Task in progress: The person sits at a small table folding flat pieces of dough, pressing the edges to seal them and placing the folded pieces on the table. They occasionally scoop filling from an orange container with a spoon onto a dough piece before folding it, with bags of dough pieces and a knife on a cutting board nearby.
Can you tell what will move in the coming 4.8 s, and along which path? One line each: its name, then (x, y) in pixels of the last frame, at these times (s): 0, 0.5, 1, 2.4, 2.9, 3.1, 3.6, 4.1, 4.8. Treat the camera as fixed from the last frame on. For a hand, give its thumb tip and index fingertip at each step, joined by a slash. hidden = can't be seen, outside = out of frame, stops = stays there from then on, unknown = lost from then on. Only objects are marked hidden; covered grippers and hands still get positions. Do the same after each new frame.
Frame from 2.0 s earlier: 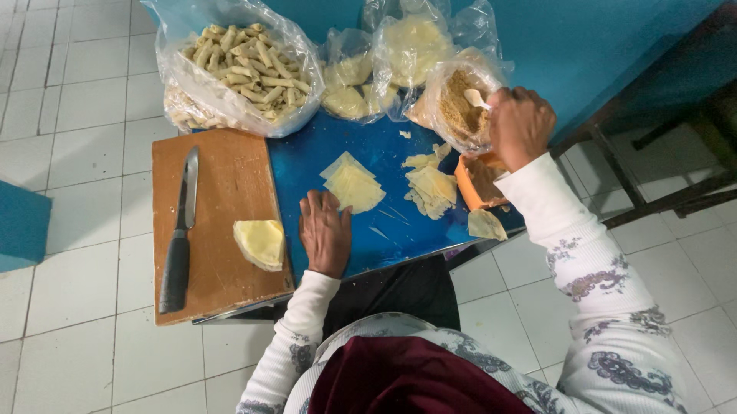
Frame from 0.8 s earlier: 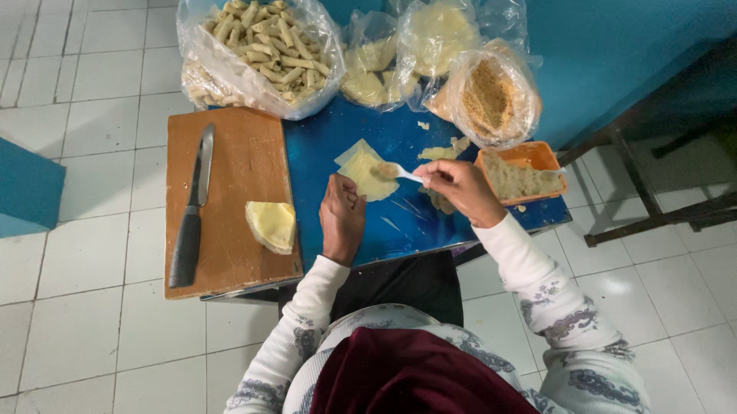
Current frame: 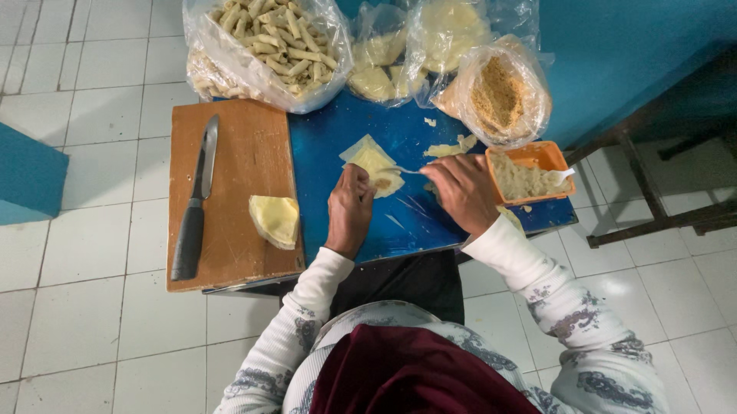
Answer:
white plastic spoon: (402, 170) (496, 111) stops
thin yellow dough wrapper: (379, 176) (378, 176) (381, 177) (381, 184) (379, 176) (379, 174) (377, 174) (377, 174) (375, 157)
left hand: (373, 189)/(364, 179) (371, 193)/(369, 178) (379, 199)/(371, 177) (382, 200)/(374, 177) (372, 178)/(371, 174) (371, 170)/(371, 169) (371, 179)/(368, 180) (368, 172)/(368, 173) (384, 208)/(379, 181)
right hand: (430, 175)/(426, 170) (473, 137)/(468, 125) (405, 184)/(408, 177) (397, 184)/(390, 177) (386, 171)/(391, 168) (386, 171)/(384, 165) (382, 182)/(383, 173) (391, 181)/(380, 169) (396, 156)/(367, 127)

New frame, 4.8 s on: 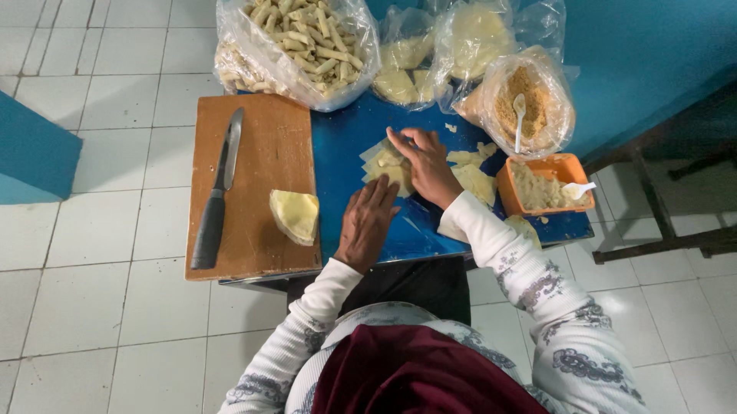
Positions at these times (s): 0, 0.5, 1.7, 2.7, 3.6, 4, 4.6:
white plastic spoon: (519, 120) (519, 120) (532, 119) (460, 152) (414, 184) (540, 119) (520, 121)
thin yellow dough wrapper: (391, 160) (386, 88) hidden hidden hidden hidden hidden
left hand: (397, 211)/(395, 184) (402, 212)/(403, 186) (394, 214)/(400, 191) (374, 196)/(369, 181) (376, 184)/(372, 187) (381, 182)/(378, 179) (390, 200)/(384, 178)
right hand: (411, 160)/(386, 130) (379, 74)/(380, 44) (546, 140)/(545, 130) (486, 172)/(478, 163) (450, 197)/(439, 185) (561, 145)/(555, 129) (416, 187)/(420, 175)

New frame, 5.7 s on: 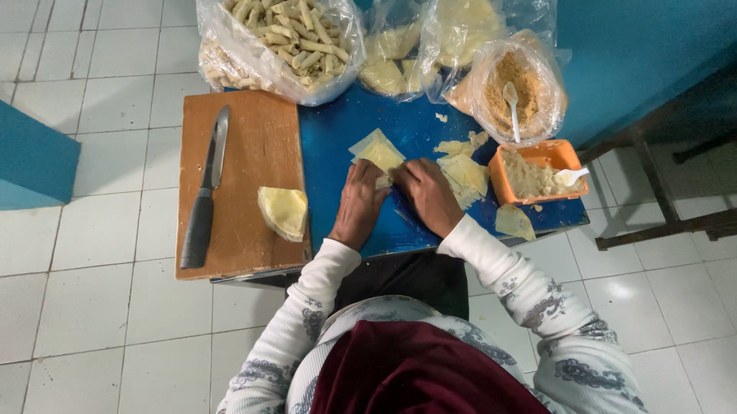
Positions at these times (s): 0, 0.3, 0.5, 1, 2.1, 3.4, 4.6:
white plastic spoon: (512, 108) (512, 108) (512, 108) (512, 108) (512, 108) (512, 108) (532, 112)
left hand: (386, 192)/(380, 174) (375, 167)/(378, 168) (376, 166)/(381, 161) (382, 166)/(380, 168) (374, 165)/(373, 164) (391, 194)/(392, 171) (391, 197)/(392, 174)
right hand: (401, 184)/(394, 170) (396, 167)/(403, 164) (394, 167)/(392, 163) (391, 177)/(391, 168) (399, 170)/(389, 158) (381, 24)/(364, 7) (548, 130)/(551, 126)

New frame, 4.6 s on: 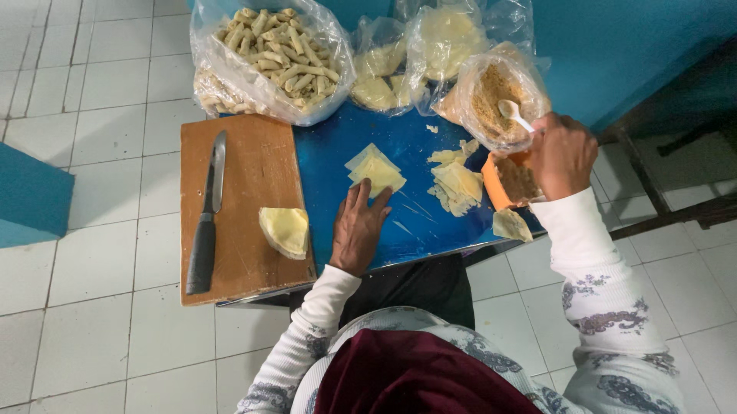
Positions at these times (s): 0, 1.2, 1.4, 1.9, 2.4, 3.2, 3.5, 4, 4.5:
white plastic spoon: (518, 117) (421, 152) (397, 175) (401, 174) (399, 174) (488, 119) (500, 103) (506, 109) (506, 109)
left hand: (388, 209)/(388, 186) (365, 195)/(351, 184) (364, 192)/(352, 184) (359, 190)/(353, 183) (357, 190)/(359, 184) (361, 186)/(361, 186) (361, 186)/(360, 186) (362, 188)/(359, 187) (355, 191)/(350, 189)
right hand: (535, 133)/(538, 129) (448, 162)/(445, 156) (421, 179)/(419, 174) (422, 172)/(423, 170) (422, 171)/(422, 169) (516, 135)/(515, 128) (487, 139)/(482, 127) (404, 184)/(407, 173) (397, 190)/(387, 177)

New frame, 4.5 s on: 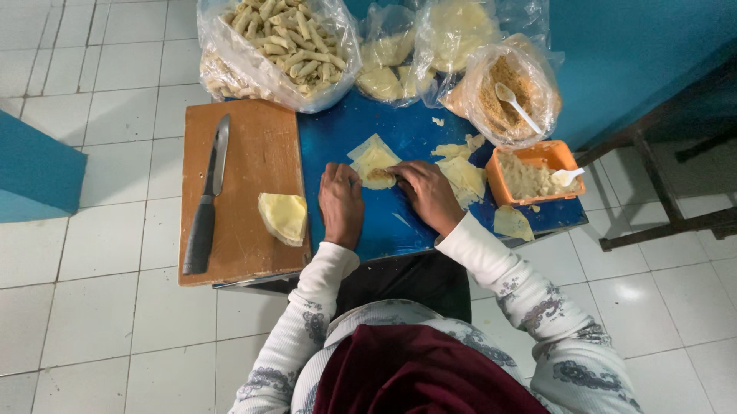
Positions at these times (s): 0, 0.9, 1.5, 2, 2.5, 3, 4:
thin yellow dough wrapper: (378, 169) (381, 170) (383, 173) (381, 165) (380, 164) (379, 162) (377, 148)
left hand: (358, 182)/(353, 179) (362, 167)/(364, 165) (384, 183)/(375, 166) (368, 161)/(374, 160) (378, 165)/(376, 165) (372, 160)/(372, 161) (366, 169)/(349, 145)
right hand: (400, 183)/(390, 169) (399, 183)/(390, 169) (396, 174)/(393, 169) (389, 164)/(387, 159) (383, 177)/(385, 166) (381, 170)/(383, 158) (382, 148)/(363, 125)

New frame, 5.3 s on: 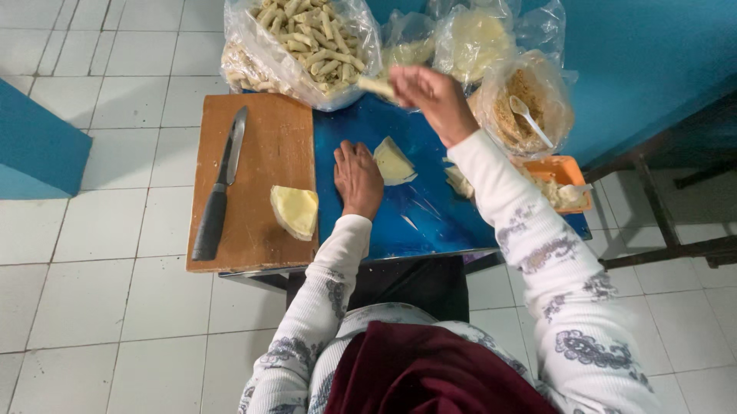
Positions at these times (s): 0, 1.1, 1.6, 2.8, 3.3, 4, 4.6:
white plastic spoon: (529, 117) (526, 120) (524, 137) (452, 180) (402, 221) (525, 132) (522, 114)
small stack of thin dough wrappers: (393, 163) (399, 196) (399, 208) (385, 212) stops
left hand: (369, 153)/(367, 148) (379, 188)/(375, 188) (376, 198)/(374, 198) (360, 228)/(353, 211) (364, 227)/(360, 223) (370, 220)/(368, 217) (379, 242)/(376, 219)
right hand: (397, 78)/(385, 67) (539, 139)/(544, 131) (537, 146)/(538, 142) (481, 193)/(473, 186) (433, 230)/(425, 220) (545, 157)/(546, 149) (413, 226)/(411, 216)

